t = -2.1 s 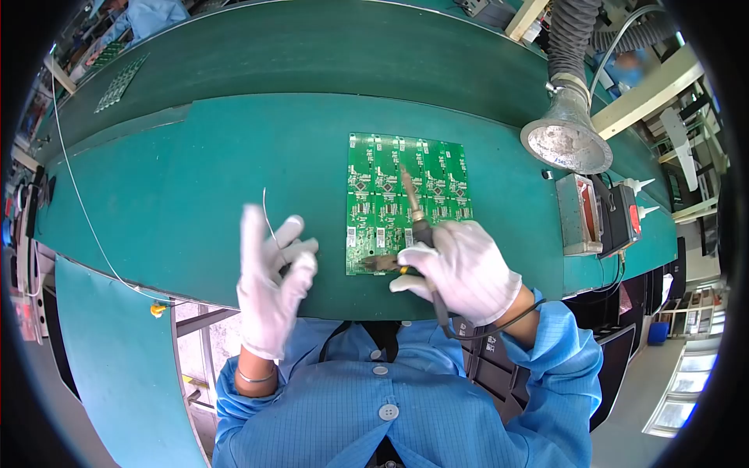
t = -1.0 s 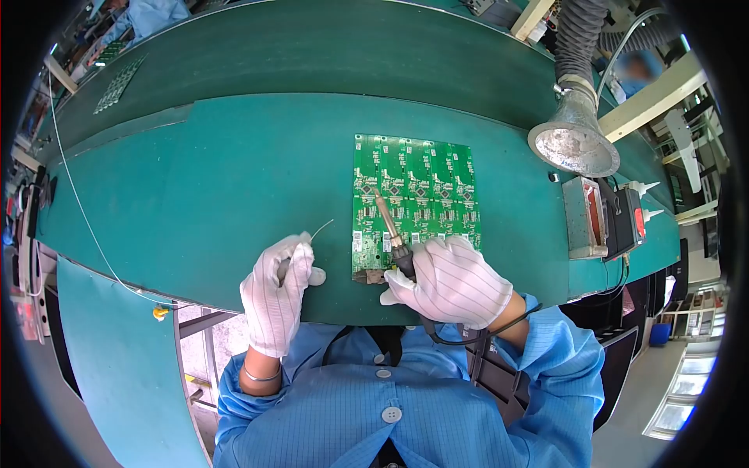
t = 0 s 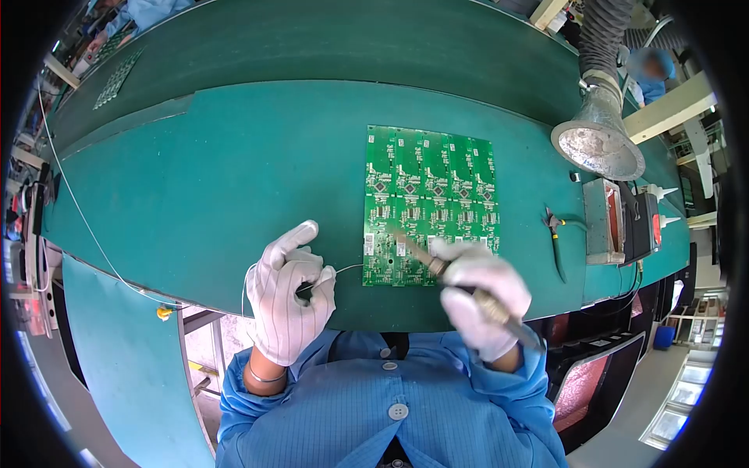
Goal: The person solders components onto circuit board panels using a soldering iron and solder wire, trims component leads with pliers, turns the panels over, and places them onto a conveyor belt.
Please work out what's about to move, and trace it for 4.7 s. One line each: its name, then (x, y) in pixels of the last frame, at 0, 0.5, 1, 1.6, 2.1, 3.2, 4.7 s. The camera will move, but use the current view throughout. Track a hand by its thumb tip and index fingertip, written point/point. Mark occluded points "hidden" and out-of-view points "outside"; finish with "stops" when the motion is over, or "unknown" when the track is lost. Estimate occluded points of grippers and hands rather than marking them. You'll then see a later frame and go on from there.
soldering iron: (462, 284) (446, 309) (440, 316) (626, 294) (523, 300) (550, 279) (534, 241)
thin solder wire: (338, 271) (345, 270) (345, 271) (336, 249) (368, 269) (406, 262) (326, 127)
left hand: (316, 271)/(314, 276) (326, 270)/(322, 272) (327, 271)/(323, 275) (320, 262)/(316, 257) (346, 269)/(347, 272) (394, 267)/(392, 262) (349, 155)/(332, 137)
right hand: (434, 292)/(448, 271) (416, 291)/(421, 288) (405, 301)/(413, 295) (628, 286)/(635, 278) (504, 289)/(513, 285) (546, 263)/(548, 258) (509, 226)/(517, 214)

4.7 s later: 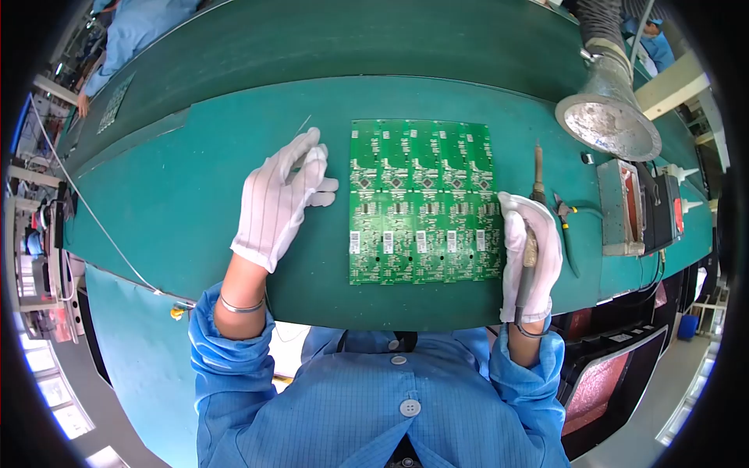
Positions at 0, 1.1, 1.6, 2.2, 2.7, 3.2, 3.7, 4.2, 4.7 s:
soldering iron: (532, 234) (549, 234) (437, 327) (433, 324) (498, 297) (636, 287) (602, 279) (531, 232) (560, 240)
thin solder wire: (301, 129) (317, 172) (328, 270) (331, 271) (334, 262) (334, 252) (304, 195) hidden hidden
left hand: (322, 155)/(312, 138) (319, 191)/(275, 144) (327, 261)/(316, 268) (332, 264)/(327, 269) (317, 258)/(314, 253) (314, 249)/(313, 250) (320, 228)/(312, 191) (374, 176)/(362, 167) (343, 186)/(348, 159)
right hand: (504, 218)/(512, 205) (543, 239)/(560, 193) (401, 338)/(403, 325) (396, 333)/(402, 325) (471, 304)/(463, 309) (636, 268)/(643, 259) (585, 252)/(586, 239) (502, 211)/(517, 195) (545, 218)/(546, 205)

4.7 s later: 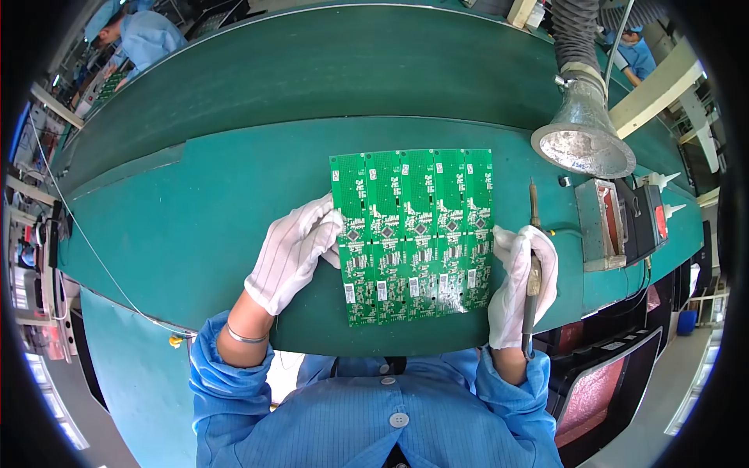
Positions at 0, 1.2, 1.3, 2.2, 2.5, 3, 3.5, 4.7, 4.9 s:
green circuit board panel: (413, 238) (417, 238) (416, 237) (407, 238) (408, 242) (407, 240) (405, 242) (408, 254) (406, 253)
soldering iron: (535, 264) (539, 272) (540, 272) (541, 270) (540, 272) (537, 274) (526, 266) (548, 248) (535, 244)
left hand: (333, 227)/(336, 200) (324, 228)/(329, 198) (323, 226)/(329, 197) (325, 214)/(334, 199) (323, 215)/(332, 202) (324, 216)/(332, 202) (323, 231)/(336, 216) (330, 214)/(317, 156) (332, 215)/(311, 156)
right hand: (519, 246)/(521, 234) (528, 255)/(531, 243) (527, 259)/(531, 246) (515, 263)/(525, 246) (523, 260)/(527, 243) (512, 258)/(524, 243) (508, 248)/(510, 233) (539, 271)/(541, 221) (520, 249)/(527, 219)

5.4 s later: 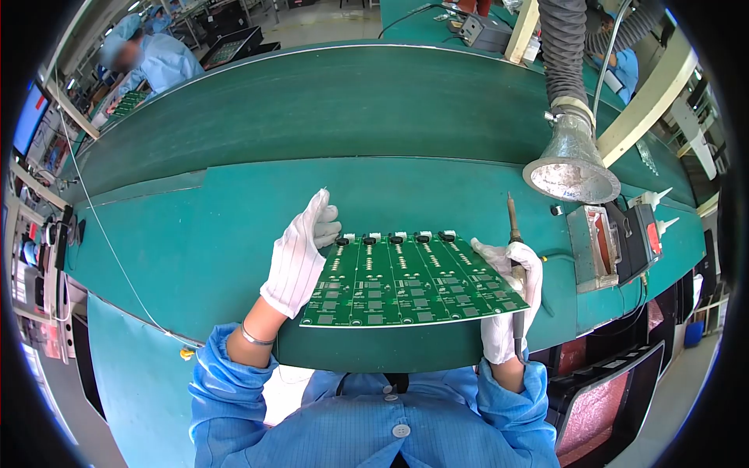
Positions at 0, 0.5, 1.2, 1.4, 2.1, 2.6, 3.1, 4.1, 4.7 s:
green circuit board panel: (408, 282) (407, 282) (402, 291) (407, 291) (417, 297) (413, 295) (407, 293) (394, 229) (401, 234)
soldering iron: (517, 271) (514, 274) (515, 282) (513, 280) (511, 281) (511, 283) (510, 282) (520, 290) (492, 289)
thin solder wire: (324, 188) hidden hidden hidden (302, 198) (302, 206) (340, 219) hidden hidden
left hand: (347, 250)/(324, 193) (350, 253)/(315, 191) (353, 258)/(315, 193) (353, 261)/(316, 194) (349, 255)/(324, 203) (340, 256)/(332, 225) (353, 277)/(360, 244) (338, 238)/(340, 232) (331, 244)/(331, 212)
right hand: (497, 275)/(506, 248) (500, 277)/(506, 249) (490, 287)/(508, 256) (484, 288)/(502, 258) (490, 287)/(499, 262) (481, 290)/(501, 263) (484, 285)/(499, 261) (513, 286)/(511, 260) (479, 284)/(480, 262)

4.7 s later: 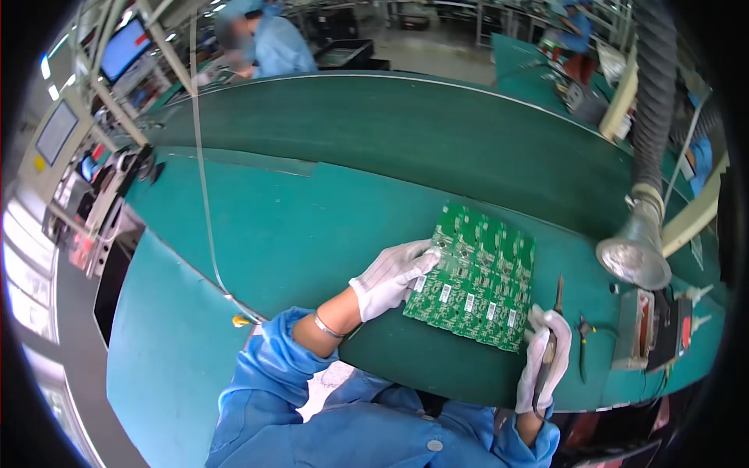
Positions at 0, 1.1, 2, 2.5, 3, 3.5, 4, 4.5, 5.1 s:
green circuit board panel: (475, 277) (377, 118) stops
soldering iron: (551, 340) (546, 331) (562, 354) (565, 355) (567, 356) (570, 350) (571, 351) (559, 358) (558, 352)
thin solder wire: hidden hidden (444, 210) hidden hidden hidden hidden (469, 288) (468, 285)
left hand: (436, 267)/(438, 239) (408, 155)/(404, 128) (441, 249)/(448, 230) unknown
right hand: (543, 333)/(547, 315) (522, 329)/(533, 314) (544, 342)/(556, 331) unknown

